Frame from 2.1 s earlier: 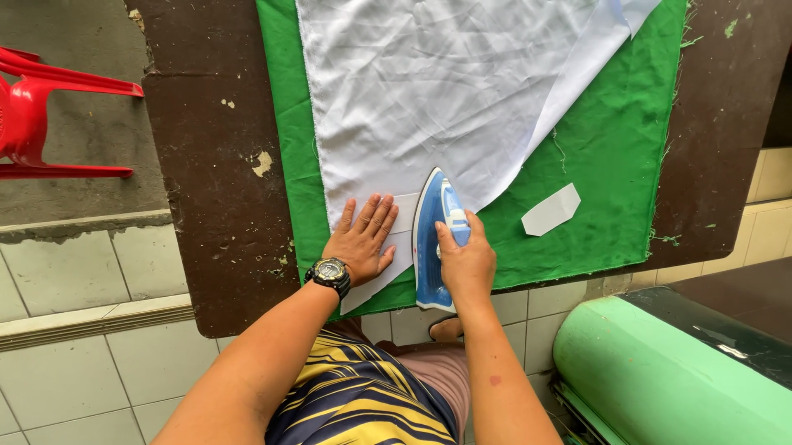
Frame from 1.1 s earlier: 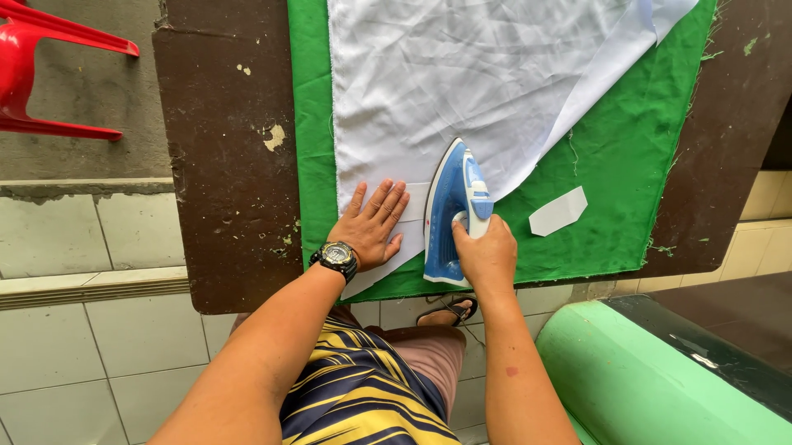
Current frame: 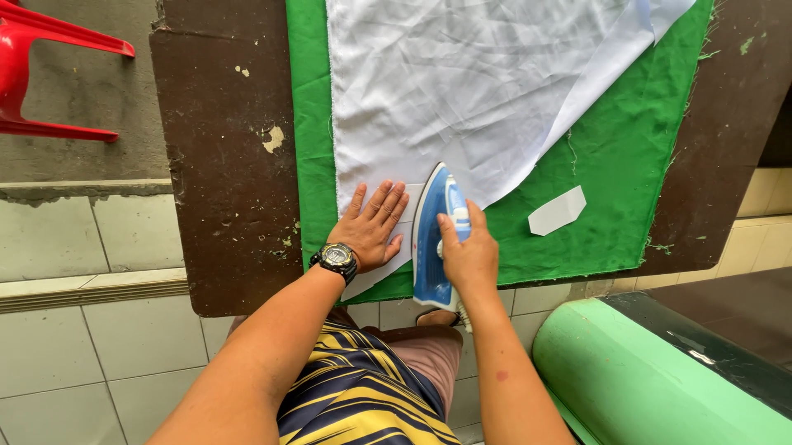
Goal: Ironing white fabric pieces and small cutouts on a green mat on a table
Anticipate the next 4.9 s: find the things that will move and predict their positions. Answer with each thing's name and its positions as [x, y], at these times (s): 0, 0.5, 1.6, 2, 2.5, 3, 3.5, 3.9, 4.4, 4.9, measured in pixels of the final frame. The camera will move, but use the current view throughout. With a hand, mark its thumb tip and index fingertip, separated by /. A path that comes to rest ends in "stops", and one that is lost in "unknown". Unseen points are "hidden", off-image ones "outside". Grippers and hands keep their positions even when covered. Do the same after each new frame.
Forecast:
blue and white clothes iron: [439, 236] [447, 223] [404, 220] [400, 240] [398, 240] [397, 215] [390, 230] [385, 200] [409, 235] [409, 224]
left hand: [400, 237]/[408, 194] [399, 236]/[407, 194] [353, 215]/[351, 172] [353, 216]/[351, 172] unknown
right hand: [445, 211]/[468, 202] [451, 195]/[475, 186] [398, 199]/[426, 186] [389, 218]/[417, 201] [389, 226]/[417, 208] [387, 199]/[416, 182] [382, 212]/[411, 195] [377, 183]/[407, 168] [403, 218]/[431, 203] [406, 204]/[434, 189]

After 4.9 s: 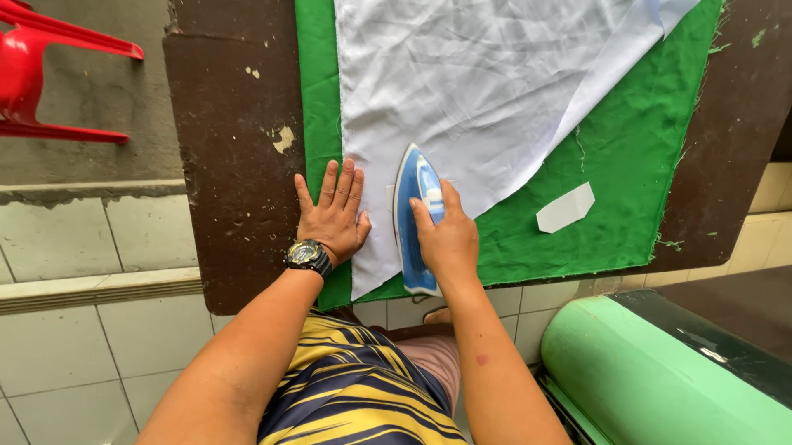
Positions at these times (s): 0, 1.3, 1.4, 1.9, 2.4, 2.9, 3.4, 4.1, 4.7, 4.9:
blue and white clothes iron: [420, 220] [436, 227] [434, 227] [436, 210] [415, 225] [408, 224] [401, 202] [475, 268] [571, 378] [554, 363]
right hand: [416, 200]/[444, 186] [437, 256]/[459, 242] [435, 256]/[460, 237] [437, 198]/[463, 185] [414, 215]/[438, 199] [405, 217]/[430, 198] [397, 197]/[424, 179] [496, 261]/[507, 246] [614, 325]/[573, 306] [598, 313]/[561, 309]

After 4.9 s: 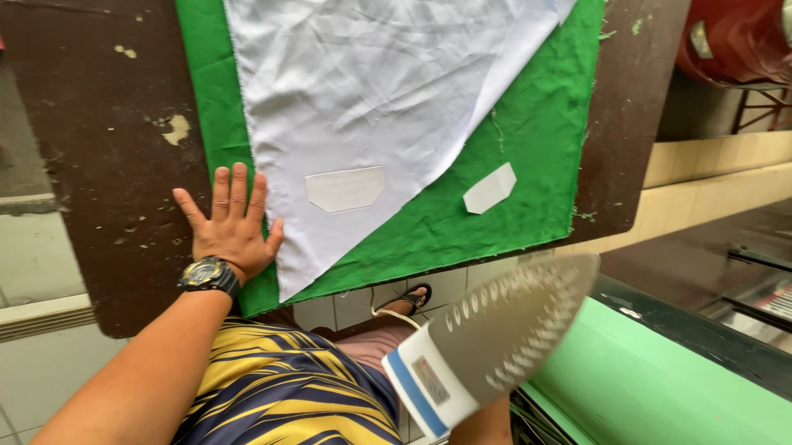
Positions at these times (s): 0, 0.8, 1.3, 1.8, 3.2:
blue and white clothes iron: [490, 342] [384, 225] [395, 261] [394, 257] [356, 275]
left hand: [279, 222]/[262, 175] [344, 219]/[352, 183] [344, 218]/[348, 181] [344, 213]/[339, 178] [287, 185]/[282, 148]
right hand: [525, 289]/[492, 289] [386, 215]/[408, 198] [399, 250]/[417, 234] [401, 248]/[420, 231] [356, 274]/[373, 243]

